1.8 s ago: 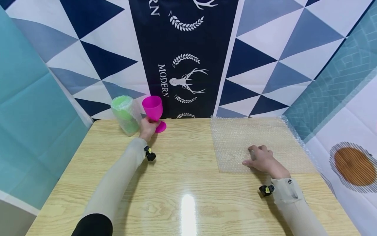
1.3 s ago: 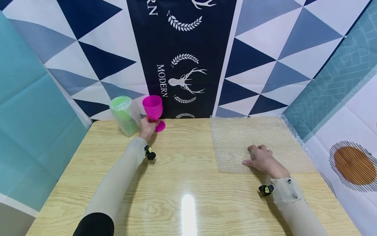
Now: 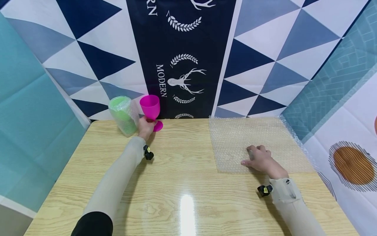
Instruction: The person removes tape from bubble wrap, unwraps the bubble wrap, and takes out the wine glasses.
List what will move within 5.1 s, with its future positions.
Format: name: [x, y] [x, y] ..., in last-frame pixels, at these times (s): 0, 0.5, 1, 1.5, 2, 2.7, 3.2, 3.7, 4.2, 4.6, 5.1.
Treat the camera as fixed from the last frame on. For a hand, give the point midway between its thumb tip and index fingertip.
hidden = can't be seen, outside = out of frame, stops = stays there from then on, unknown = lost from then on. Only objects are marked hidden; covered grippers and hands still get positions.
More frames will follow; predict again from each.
left hand: [161, 120] [160, 122] [160, 128] [165, 136] [163, 143] [162, 154] [159, 157] [149, 147] [143, 138] [139, 129] [133, 117]
right hand: [250, 155] [251, 155] [251, 155] [251, 156] [249, 153] [237, 156] [224, 162] [219, 167] [217, 168] stops

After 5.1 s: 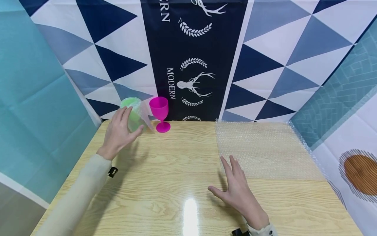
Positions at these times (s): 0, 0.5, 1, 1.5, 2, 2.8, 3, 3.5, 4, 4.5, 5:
green wine glass in bubble wrap: [135, 116] [135, 116] [135, 116] [135, 117] [136, 116] [135, 117] [135, 118] [137, 127] [143, 136] [152, 145] [159, 149]
left hand: [143, 117] [142, 111] [141, 111] [140, 111] [141, 111] [141, 111] [140, 112] [142, 118] [145, 130] [154, 141] [162, 146]
right hand: [222, 172] [216, 174] [203, 183] [200, 189] [200, 188] unknown

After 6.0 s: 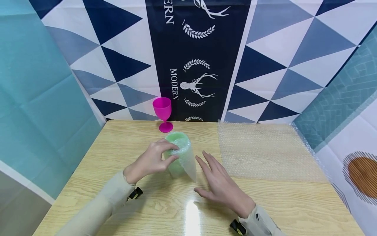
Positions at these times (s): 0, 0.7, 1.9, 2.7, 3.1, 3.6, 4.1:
green wine glass in bubble wrap: [179, 155] [187, 157] [187, 161] stops
left hand: [185, 154] [194, 157] [196, 161] [190, 160] [192, 160] [188, 163] [189, 162]
right hand: [202, 173] [195, 168] [197, 163] [198, 162] [197, 163] [203, 162] [206, 160]

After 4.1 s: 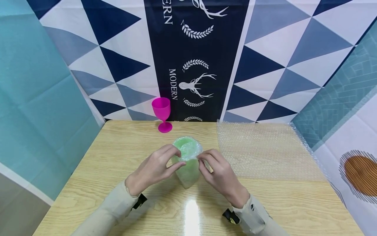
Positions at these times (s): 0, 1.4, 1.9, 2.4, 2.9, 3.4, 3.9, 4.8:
left hand: [188, 161] [186, 163] [183, 164] [184, 164] [189, 166] [191, 167] stops
right hand: [205, 159] [214, 158] [217, 158] [217, 158] [206, 157] [202, 160] [200, 160] [200, 164]

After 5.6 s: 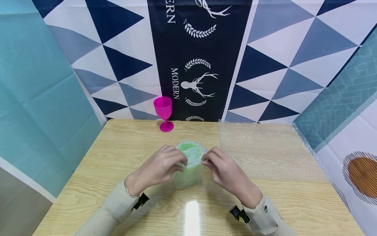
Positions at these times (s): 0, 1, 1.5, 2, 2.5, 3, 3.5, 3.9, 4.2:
left hand: [191, 168] [192, 166] [192, 167] [192, 166] [189, 165] [187, 164] [184, 163] stops
right hand: [208, 162] [214, 156] [203, 159] [204, 161] [206, 161] [210, 159] [215, 159] [220, 159] [221, 159]

